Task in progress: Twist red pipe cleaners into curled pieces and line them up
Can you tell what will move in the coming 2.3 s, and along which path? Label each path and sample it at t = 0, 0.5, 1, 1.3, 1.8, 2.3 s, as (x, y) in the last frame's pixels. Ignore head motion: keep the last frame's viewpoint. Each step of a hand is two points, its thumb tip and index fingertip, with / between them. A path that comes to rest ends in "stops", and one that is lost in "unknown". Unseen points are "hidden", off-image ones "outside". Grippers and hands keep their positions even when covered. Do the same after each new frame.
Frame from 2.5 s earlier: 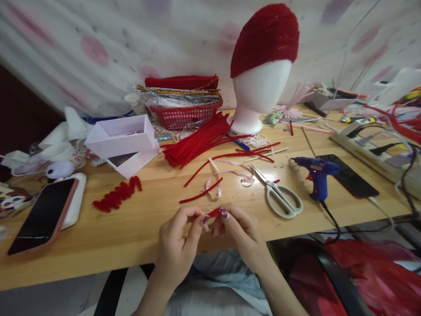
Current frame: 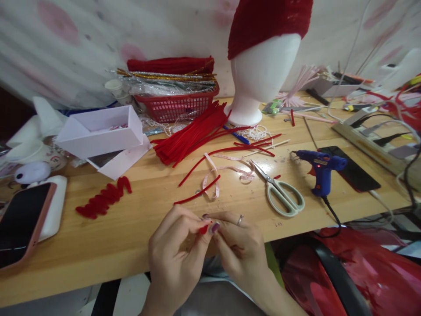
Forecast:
short red pipe cleaner: (205, 229) (208, 237) (211, 245) (218, 250) (206, 228) (203, 219)
left hand: (207, 221)/(209, 233) (205, 223)/(199, 242) (205, 219)/(198, 232) (210, 218)/(200, 238) (196, 204)/(188, 230) (208, 218)/(209, 226)
right hand: (214, 227)/(203, 237) (217, 232)/(211, 245) (206, 251)/(206, 268) (220, 260)/(221, 271) (213, 235)/(233, 257) (210, 234)/(207, 258)

